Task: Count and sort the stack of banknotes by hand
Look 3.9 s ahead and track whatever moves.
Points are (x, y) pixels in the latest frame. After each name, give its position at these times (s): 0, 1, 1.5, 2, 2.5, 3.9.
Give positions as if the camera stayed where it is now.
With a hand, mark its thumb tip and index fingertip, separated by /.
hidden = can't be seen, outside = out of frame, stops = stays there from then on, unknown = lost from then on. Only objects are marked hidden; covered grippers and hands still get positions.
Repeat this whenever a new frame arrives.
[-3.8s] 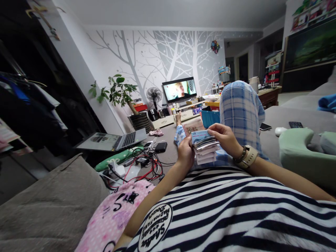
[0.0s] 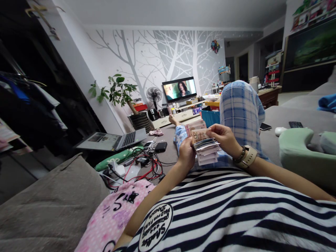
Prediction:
right hand: (205, 133)/(209, 135) (207, 129)/(209, 136) (207, 129)/(210, 136) (207, 130)/(209, 136) (210, 127)/(208, 137) (207, 130)/(209, 135)

